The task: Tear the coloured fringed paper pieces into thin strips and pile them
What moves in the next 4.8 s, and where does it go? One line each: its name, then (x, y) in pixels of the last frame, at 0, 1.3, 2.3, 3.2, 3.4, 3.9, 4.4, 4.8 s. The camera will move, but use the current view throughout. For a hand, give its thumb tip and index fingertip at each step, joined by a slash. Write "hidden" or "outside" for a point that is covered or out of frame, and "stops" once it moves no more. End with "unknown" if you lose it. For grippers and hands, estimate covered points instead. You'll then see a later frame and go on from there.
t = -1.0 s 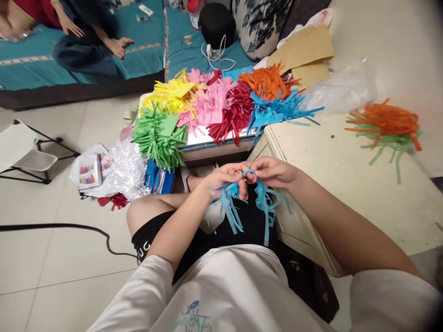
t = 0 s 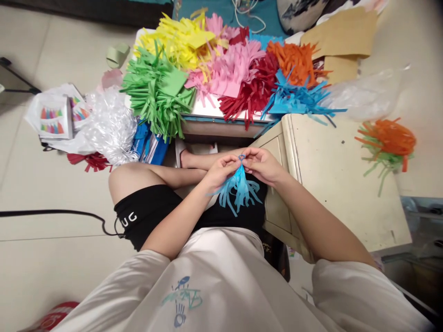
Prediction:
blue fringed paper tassel: (239, 184) (241, 187) (237, 196) (237, 197) (235, 198) (236, 203) (240, 206) (242, 203)
left hand: (245, 161)/(237, 164) (246, 170)/(239, 168) (245, 177)/(247, 174) (245, 180)/(249, 178) (245, 183)/(246, 183) (247, 186)/(243, 187) (252, 190)/(246, 189) (254, 187)/(248, 186)
right hand: (239, 164)/(243, 159) (243, 161)/(242, 158) (248, 167)/(249, 166) (250, 170)/(251, 168) (247, 168)/(247, 168) (403, 123)/(388, 128) (345, 134)/(340, 127) (342, 125)/(338, 128)

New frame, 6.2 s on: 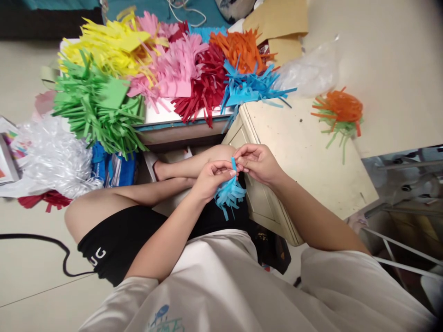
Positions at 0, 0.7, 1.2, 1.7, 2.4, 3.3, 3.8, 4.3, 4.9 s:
blue fringed paper tassel: (230, 189) (227, 187) (226, 188) (226, 192) (224, 195) (221, 188) (221, 189) (221, 184) (222, 180)
left hand: (241, 174)/(235, 171) (225, 169)/(229, 171) (222, 169)/(226, 171) (221, 170)/(226, 172) (221, 172)/(229, 171) (229, 170)/(229, 176) (228, 169)/(229, 174) (228, 168)/(229, 166) (227, 169)/(226, 171)
right hand: (235, 161)/(237, 159) (233, 161)/(236, 161) (238, 161)/(236, 165) (238, 161)/(235, 166) (232, 166)/(232, 167) (226, 172)/(233, 169) (229, 170)/(235, 166) (226, 170)/(233, 166) (232, 161)/(241, 162)

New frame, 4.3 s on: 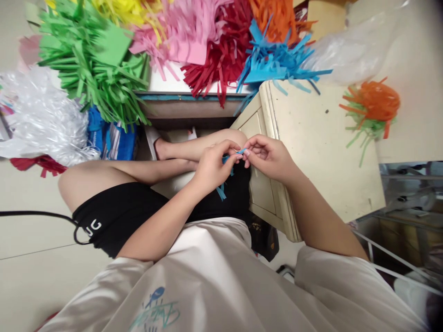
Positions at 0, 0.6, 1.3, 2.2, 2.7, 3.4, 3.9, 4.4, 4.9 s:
blue fringed paper tassel: (226, 172) (228, 167) (223, 165) (386, 102) stops
left hand: (239, 155)/(240, 152) (237, 155)/(236, 158) (226, 149)/(226, 144) (194, 155)/(193, 157) unknown
right hand: (238, 156)/(245, 153) (246, 147)/(255, 149) (250, 146)/(256, 145) (342, 134)/(350, 124) (238, 75)/(234, 80) (240, 61)/(235, 69) unknown

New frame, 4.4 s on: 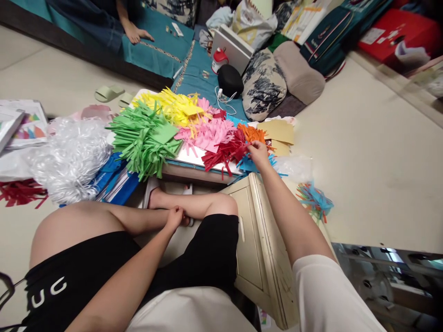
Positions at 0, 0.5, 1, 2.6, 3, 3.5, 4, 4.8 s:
red fringed paper sheet: hidden hidden hidden hidden hidden (230, 153) (229, 155) (241, 144)
left hand: (188, 205)/(185, 206) (205, 184)/(203, 187) (225, 164)/(224, 162) (231, 140)/(227, 136) (220, 137)/(218, 129) (220, 163)/(221, 163) (223, 164)/(226, 161) (246, 135)/(242, 133)
right hand: (245, 147)/(247, 148) (237, 170)/(235, 168) (236, 176)/(233, 177) unknown

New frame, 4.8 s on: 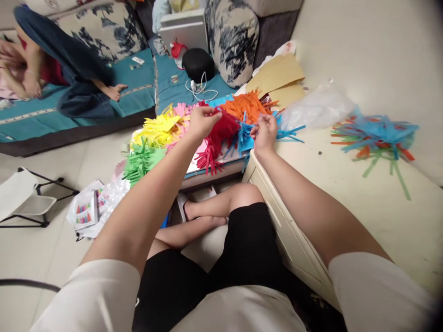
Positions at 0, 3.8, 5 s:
red fringed paper sheet: (221, 129) (343, 230) (332, 241)
left hand: (221, 115)/(214, 118) (336, 256)/(331, 219) (311, 208)/(309, 198)
right hand: (259, 111)/(258, 118) (388, 248)/(383, 230) (318, 259)/(317, 243)

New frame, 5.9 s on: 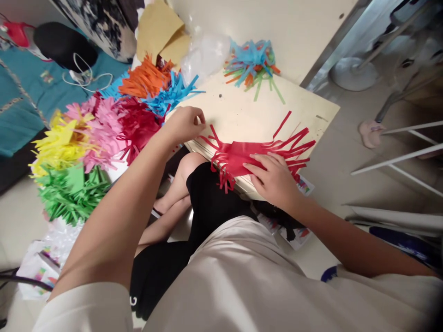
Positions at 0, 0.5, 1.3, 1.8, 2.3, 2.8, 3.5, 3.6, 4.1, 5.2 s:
red fringed paper sheet: (244, 158) (245, 159) (252, 164) (251, 163) (252, 158) (250, 158) (252, 158) (251, 157) (253, 155) (256, 155)
left hand: (205, 128)/(205, 127) (204, 145)/(216, 141) (198, 143)/(200, 145) (222, 145)/(226, 148) (237, 158)/(233, 152) (231, 162)/(228, 169) (249, 174)/(245, 172) (234, 163)/(227, 165) (260, 178)/(258, 162) (257, 181)/(252, 157)
right hand: (252, 172)/(243, 167) (258, 174)/(245, 169) (266, 173)/(255, 172) (263, 174)/(254, 172) (258, 170)/(253, 170) (266, 157)/(275, 164) (266, 154)/(273, 159) (266, 153)/(273, 158) (266, 153)/(271, 158) (276, 150)/(278, 156)

